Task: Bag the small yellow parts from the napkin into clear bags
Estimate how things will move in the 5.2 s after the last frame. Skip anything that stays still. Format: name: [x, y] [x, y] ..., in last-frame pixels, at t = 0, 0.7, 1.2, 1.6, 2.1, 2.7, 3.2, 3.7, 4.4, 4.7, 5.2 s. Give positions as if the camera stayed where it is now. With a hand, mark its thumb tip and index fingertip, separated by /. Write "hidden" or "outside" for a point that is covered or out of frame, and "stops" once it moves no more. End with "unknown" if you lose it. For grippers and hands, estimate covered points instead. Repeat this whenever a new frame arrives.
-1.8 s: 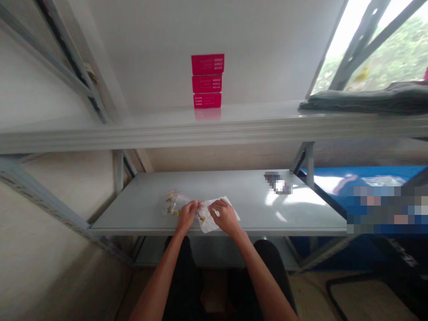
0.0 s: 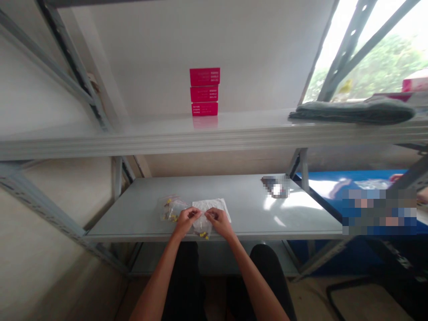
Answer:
clear zip bag of small parts: [203, 227] [204, 227] [203, 228] [202, 229] [202, 226] [202, 226] [202, 227] [202, 227] [205, 229] [204, 228] [181, 212]
left hand: [202, 212]/[201, 214] [201, 213]/[201, 215] [203, 215]/[203, 217] [204, 215]/[203, 215] [202, 213]/[201, 213] [201, 213]/[201, 213] [203, 215]/[203, 218] [200, 212]/[200, 216] [205, 214]/[202, 217] [204, 214]/[201, 216] [183, 201]/[182, 197]

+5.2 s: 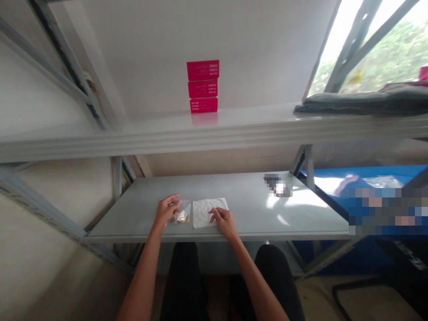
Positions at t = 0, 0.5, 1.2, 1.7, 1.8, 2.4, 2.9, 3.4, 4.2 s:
clear zip bag of small parts: [182, 213] [180, 212] [170, 210] [169, 188] [170, 185] hidden hidden [191, 218] [188, 212]
pile of clear bags with yellow parts: [171, 215] [171, 215] [168, 211] [169, 190] [170, 185] [172, 201] stops
left hand: [183, 203]/[182, 198] [181, 209]/[183, 201] [170, 211]/[174, 198] [167, 190]/[167, 186] [168, 190]/[170, 185] [171, 218]/[174, 211] [177, 208]/[179, 205] [195, 217]/[194, 213] [183, 209]/[182, 203]
right hand: [213, 209]/[209, 215] [213, 209]/[209, 215] [213, 209]/[210, 217] [213, 210]/[210, 216] [214, 210]/[210, 216] [212, 216]/[207, 210] [209, 216]/[202, 211] [194, 209]/[199, 207] [196, 209]/[196, 213]

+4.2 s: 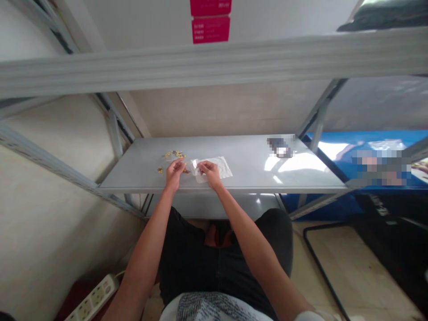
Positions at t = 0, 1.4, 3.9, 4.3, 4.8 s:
left hand: [186, 164]/[185, 159] [194, 165]/[193, 166] [187, 162]/[189, 162] [189, 162]/[190, 162] [191, 164]/[185, 156]

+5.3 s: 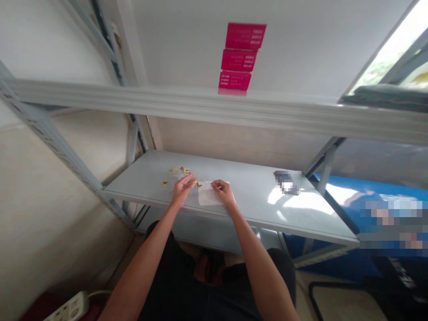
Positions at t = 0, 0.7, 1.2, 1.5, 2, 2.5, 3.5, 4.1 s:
clear zip bag of small parts: [203, 185] [204, 182] [205, 182] [206, 186] [208, 183] [242, 187] [237, 188] [237, 188]
clear zip bag of small parts: [167, 185] [167, 185] [167, 185] [167, 185] [167, 185] [170, 183] [197, 189] [200, 191]
left hand: [196, 184]/[194, 175] [200, 176]/[199, 175] [202, 177]/[200, 174] [205, 183]/[203, 181] [204, 185]/[203, 178] [187, 184]/[191, 181] [201, 185]/[198, 183] [202, 189]/[200, 189]
right hand: [213, 185]/[211, 186] [215, 184]/[213, 186] [217, 184]/[215, 185] [216, 185]/[213, 186] [219, 180]/[217, 183] [247, 179]/[246, 180] [201, 187]/[200, 189] [205, 185]/[205, 190]

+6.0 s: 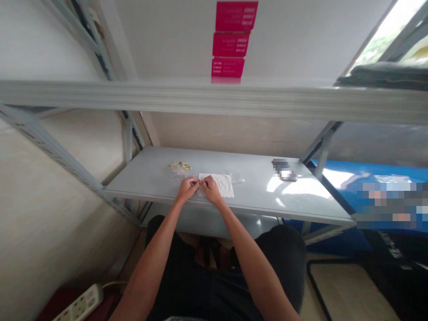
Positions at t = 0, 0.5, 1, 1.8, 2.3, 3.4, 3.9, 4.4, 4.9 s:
clear zip bag of small parts: [201, 185] [200, 183] [200, 177] [208, 176] [210, 175] [214, 174] [236, 174] [235, 169] hidden
left hand: [200, 183]/[199, 186] [199, 181]/[199, 184] [197, 177]/[192, 170] [200, 176]/[198, 173] [202, 176]/[197, 169] [204, 179]/[206, 177] [194, 178]/[199, 175] [194, 174]/[195, 174] [197, 175]/[198, 175]
right hand: [202, 182]/[202, 186] [205, 183]/[204, 178] [208, 177]/[207, 177] [217, 175]/[218, 171] [218, 177]/[216, 178] [223, 173]/[222, 175] [243, 168]/[245, 167] [236, 170]/[232, 169] [199, 174]/[197, 177]

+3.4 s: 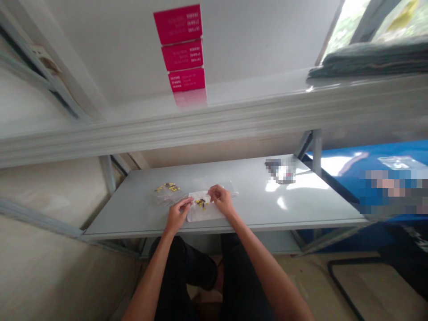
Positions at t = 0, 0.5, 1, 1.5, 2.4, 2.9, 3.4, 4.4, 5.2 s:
clear zip bag of small parts: [200, 197] [225, 192] [223, 188] hidden hidden hidden hidden hidden hidden
clear zip bag of small parts: hidden hidden [174, 197] [181, 202] [193, 187] [196, 192] [197, 192] [225, 188] [228, 187]
left hand: [191, 205]/[193, 200] [181, 205]/[185, 199] [179, 200]/[181, 199] [182, 201]/[184, 199] unknown
right hand: [210, 193]/[210, 194] [231, 184]/[234, 180] [224, 188]/[221, 186] [185, 199]/[184, 202] [199, 182]/[197, 180] [205, 190]/[203, 190] [208, 191]/[208, 191] [230, 179]/[226, 177] [189, 193]/[191, 196]

